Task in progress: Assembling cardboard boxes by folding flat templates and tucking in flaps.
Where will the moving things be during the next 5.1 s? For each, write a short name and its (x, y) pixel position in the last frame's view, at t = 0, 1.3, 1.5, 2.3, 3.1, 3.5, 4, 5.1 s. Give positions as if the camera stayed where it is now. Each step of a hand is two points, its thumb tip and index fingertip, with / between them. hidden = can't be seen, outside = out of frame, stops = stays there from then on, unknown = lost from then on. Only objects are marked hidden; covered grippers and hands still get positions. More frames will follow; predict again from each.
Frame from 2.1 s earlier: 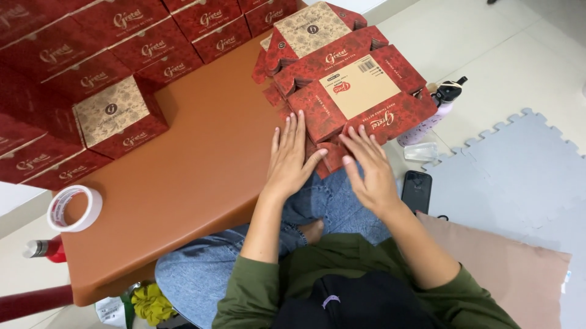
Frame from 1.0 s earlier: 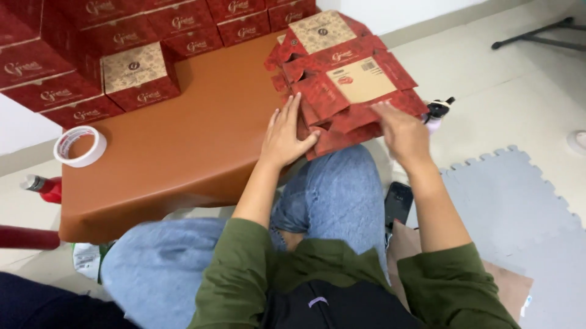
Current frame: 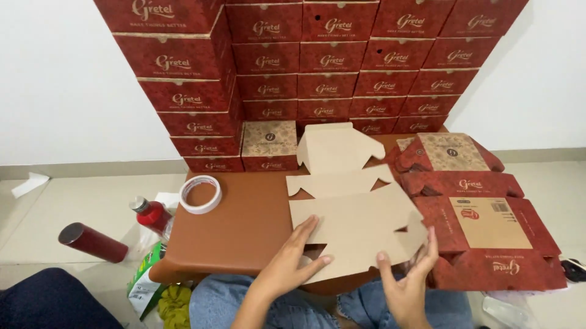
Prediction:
red printed cardboard box template: (348, 203) (322, 184) (321, 183) (314, 214) (306, 205) (307, 207) (305, 220) (301, 233)
left hand: (330, 257)/(313, 221) (286, 226)/(284, 223) (284, 226)/(284, 221) (266, 289)/(273, 265) (263, 226)/(255, 211) (264, 227)/(254, 212) (259, 213)/(253, 203) (303, 223)/(295, 199)
right hand: (381, 260)/(432, 231) (293, 263)/(305, 225) (287, 266)/(293, 228) (391, 264)/(377, 248) (302, 242)/(303, 210) (315, 238)/(313, 206) (340, 228)/(343, 214) (321, 220)/(327, 196)

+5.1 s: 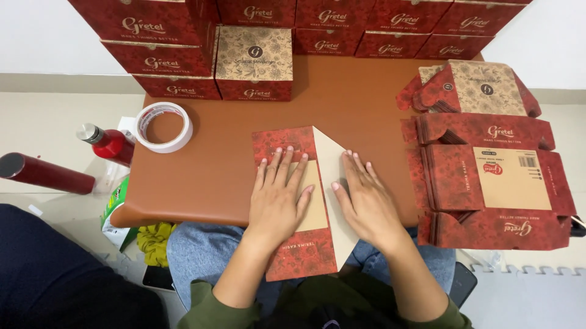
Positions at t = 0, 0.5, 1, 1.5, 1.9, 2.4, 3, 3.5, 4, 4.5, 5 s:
red printed cardboard box template: (309, 201) (307, 202) (334, 204) (298, 205) (301, 200) (298, 203) (326, 171) (341, 169) (351, 158) (336, 150) (334, 149)
left hand: (312, 188)/(307, 156) (333, 226)/(325, 213) (271, 223)/(283, 205) (276, 218)/(275, 186) (274, 213)/(275, 184) (270, 211)/(265, 176) (333, 244)/(334, 216) (328, 237)/(320, 196) (319, 235)/(329, 213) (344, 240)/(328, 212) (341, 238)/(332, 204)
right hand: (335, 187)/(346, 157) (353, 230)/(361, 205) (439, 198)/(453, 186) (321, 244)/(324, 199) (316, 167)/(331, 133) (324, 250)/(331, 206) (375, 113)/(392, 79) (405, 223)/(398, 204) (390, 247)/(380, 231) (372, 226)/(371, 206) (364, 217)/(386, 192)

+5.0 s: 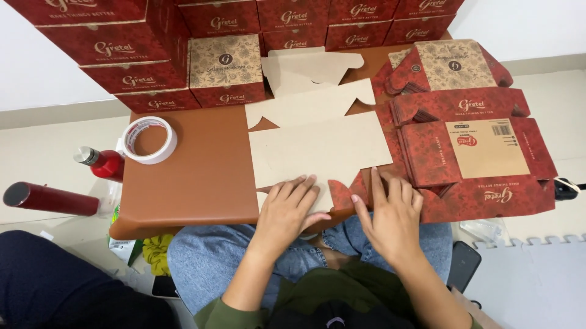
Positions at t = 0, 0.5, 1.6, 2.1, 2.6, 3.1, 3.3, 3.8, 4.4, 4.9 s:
red printed cardboard box template: (316, 135) (311, 136) (325, 149) (320, 150) (322, 149) (319, 148) (319, 149) (312, 147) (325, 134) (327, 130)
left hand: (331, 218)/(319, 187) (332, 217)/(327, 182) (337, 232)/(338, 207) (338, 232)/(338, 207) (337, 236)/(338, 209) (338, 235)/(338, 210) (337, 236)/(337, 211) (327, 219)/(333, 196) (329, 217)/(325, 204) (309, 208)/(288, 187)
right hand: (354, 197)/(372, 171) (355, 172)/(347, 147) (346, 158)/(358, 127) (354, 136)/(351, 115) (350, 122)/(354, 97) (351, 93)/(344, 74) (348, 79)/(345, 69) (337, 251)/(340, 201) (336, 239)/(331, 204) (339, 222)/(333, 200)

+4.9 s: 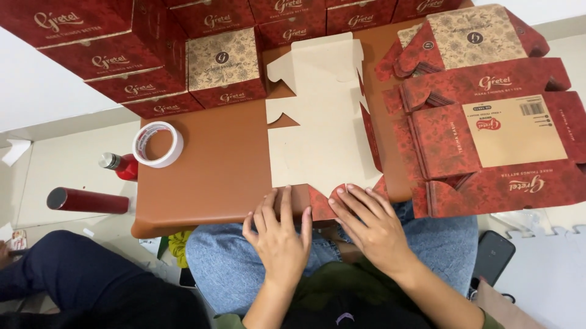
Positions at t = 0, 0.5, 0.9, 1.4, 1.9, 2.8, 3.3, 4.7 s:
red printed cardboard box template: (322, 126) (323, 125) (323, 126) (331, 126) (329, 127) (328, 135) (329, 142) (350, 148)
left hand: (309, 207)/(285, 187) (307, 201)/(286, 185) (309, 208)/(295, 190) (308, 217)/(326, 185) (323, 182)/(315, 147) (323, 160)/(292, 129) (324, 153)/(304, 124) (315, 115)/(305, 90)
right hand: (340, 220)/(332, 198) (340, 220)/(332, 200) (339, 219)/(332, 200) (333, 217)/(331, 200) (329, 211)/(332, 173) (346, 223)/(336, 194) (348, 233)/(337, 202) (417, 230)/(387, 215)

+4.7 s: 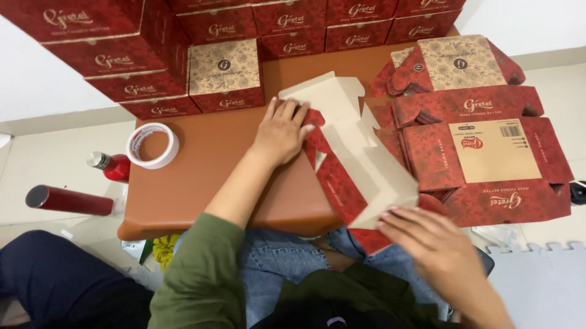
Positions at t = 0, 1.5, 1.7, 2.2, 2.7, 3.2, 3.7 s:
red printed cardboard box template: (346, 157) (285, 188) (280, 192) (275, 190) (316, 190) (299, 202) (281, 166)
left hand: (313, 124)/(304, 100) (328, 197)/(328, 193) (331, 200)/(330, 199) (342, 210)/(341, 207) (322, 251)/(330, 254) (277, 252)/(268, 210) (304, 284)/(291, 225)
right hand: (409, 238)/(381, 223) (379, 202)/(369, 204) (368, 202)/(356, 203) (390, 196)/(356, 185) (435, 200)/(431, 192) (380, 285)/(367, 275) (305, 291)/(288, 255)

